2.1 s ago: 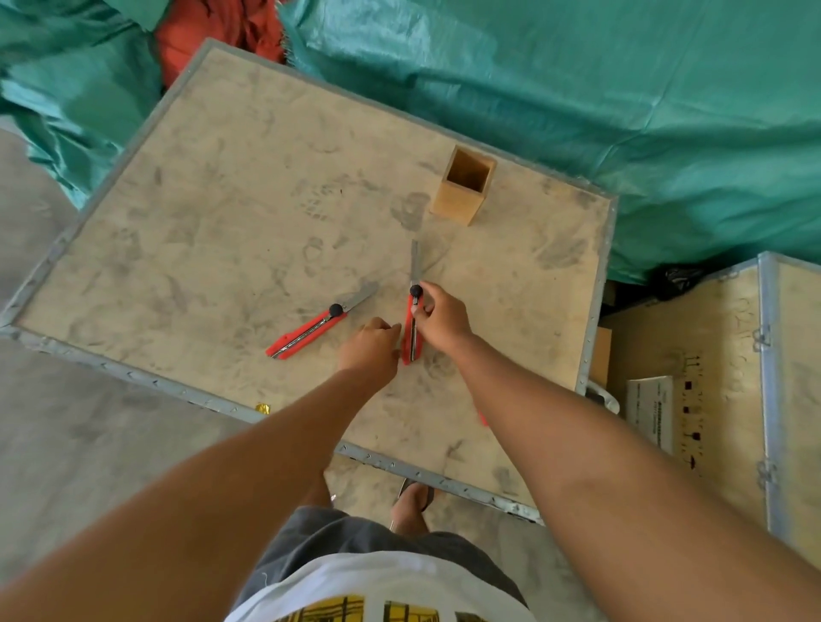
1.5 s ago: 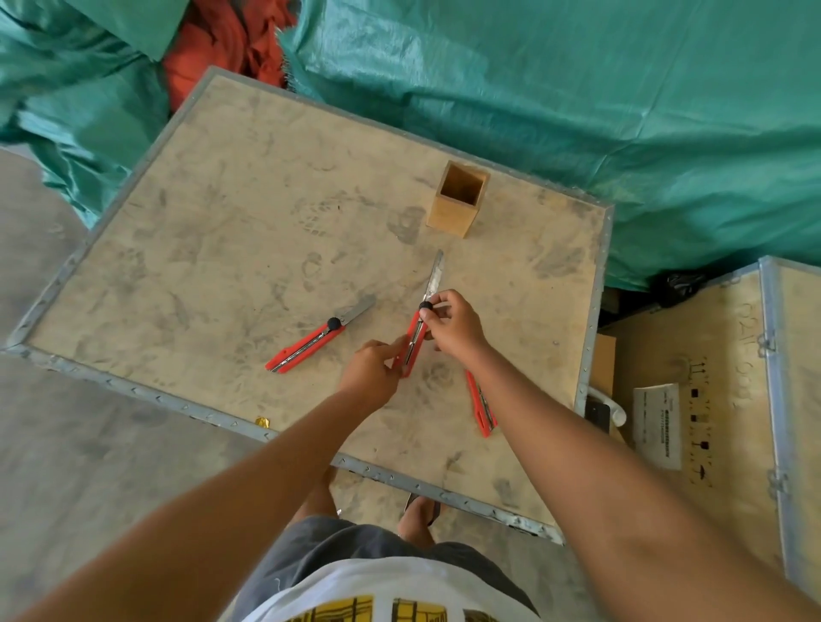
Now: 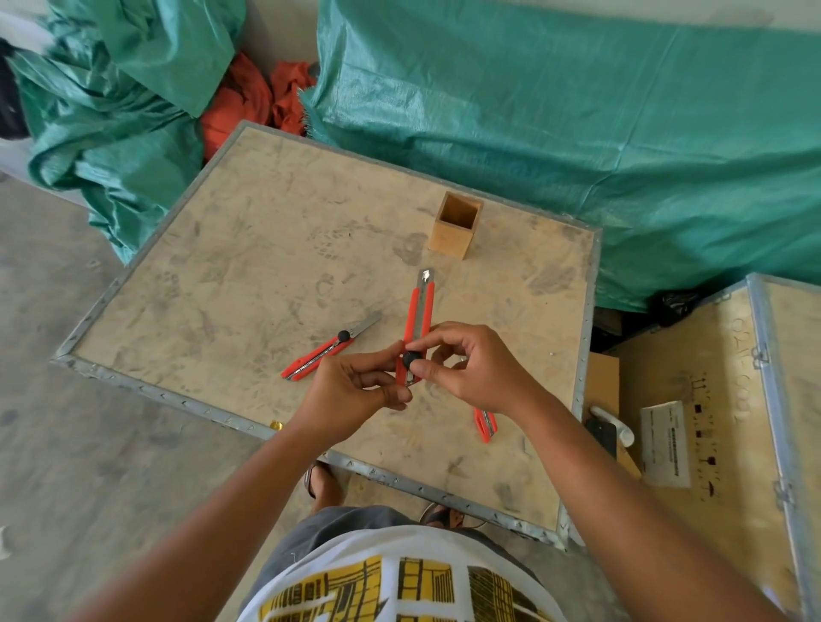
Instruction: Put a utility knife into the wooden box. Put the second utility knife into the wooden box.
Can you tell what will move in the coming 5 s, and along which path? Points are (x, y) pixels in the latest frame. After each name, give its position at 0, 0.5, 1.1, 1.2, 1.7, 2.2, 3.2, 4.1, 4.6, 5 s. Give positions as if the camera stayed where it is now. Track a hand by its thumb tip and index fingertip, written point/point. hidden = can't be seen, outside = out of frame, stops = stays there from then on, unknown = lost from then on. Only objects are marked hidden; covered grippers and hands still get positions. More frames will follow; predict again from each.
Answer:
red utility knife: (417, 327) (451, 310) (504, 183) (502, 177) (475, 203) stops
red utility knife: (322, 353) (322, 353) (322, 353) (322, 353) (322, 353) (322, 353) (326, 358) (384, 271) (430, 253) (460, 248)
left hand: (406, 395)/(408, 345) (434, 375)/(439, 329) (470, 230)/(467, 203) (466, 218)/(461, 190) (457, 225)/(453, 198) (446, 223)/(434, 199) (309, 376)/(314, 359) (365, 317)/(365, 282) (411, 313)/(408, 272) (437, 308)/(441, 265)
right hand: (414, 365)/(408, 347) (440, 344)/(451, 335) (503, 196)/(504, 176) (503, 187)/(503, 167) (481, 208)/(475, 197) (473, 222)/(471, 204) (337, 343)/(341, 334) (380, 274)/(380, 266) (415, 282)/(425, 271) (442, 278)/(451, 266)

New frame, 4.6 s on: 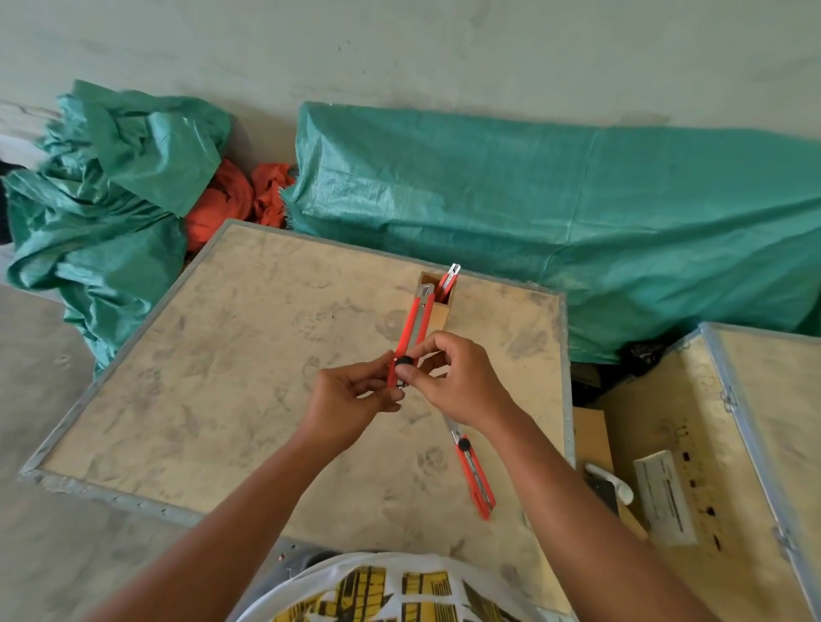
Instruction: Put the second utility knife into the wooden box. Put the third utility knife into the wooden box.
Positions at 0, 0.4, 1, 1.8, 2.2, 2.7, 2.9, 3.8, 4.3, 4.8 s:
red utility knife: (412, 337) (441, 330) (457, 298) (436, 279) stops
red utility knife: (472, 469) (472, 469) (472, 469) (472, 469) (472, 469) (472, 469) (472, 470) (468, 427) (479, 379) (490, 348)
left hand: (399, 397)/(393, 357) (424, 390)/(423, 348) (444, 351)/(438, 316) (432, 301)/(426, 279) (433, 304)/(424, 285) (454, 422)/(432, 400) (477, 478)/(449, 455) (464, 463)/(463, 430) (468, 416)/(469, 385) (481, 394)/(482, 363)
right hand: (401, 367)/(410, 356) (425, 361)/(432, 349) (465, 307)/(465, 290) (446, 287)/(440, 272) (456, 297)/(452, 284) (468, 405)/(460, 398) (473, 443)/(461, 429) (470, 404)/(465, 393) (485, 375)/(474, 360) (492, 377)/(480, 357)

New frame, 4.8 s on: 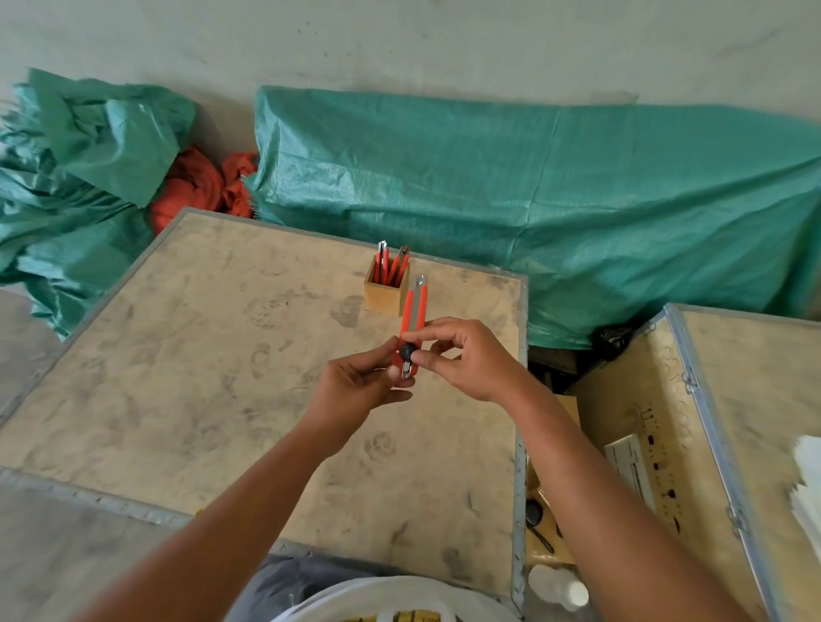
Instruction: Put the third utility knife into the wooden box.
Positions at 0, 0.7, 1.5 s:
red utility knife: (412, 326) (401, 329) (408, 267)
left hand: (400, 373)/(403, 341) (397, 389)/(392, 346) (396, 316)/(396, 279)
right hand: (414, 355)/(403, 336) (396, 362)/(395, 344) (411, 278)/(410, 258)

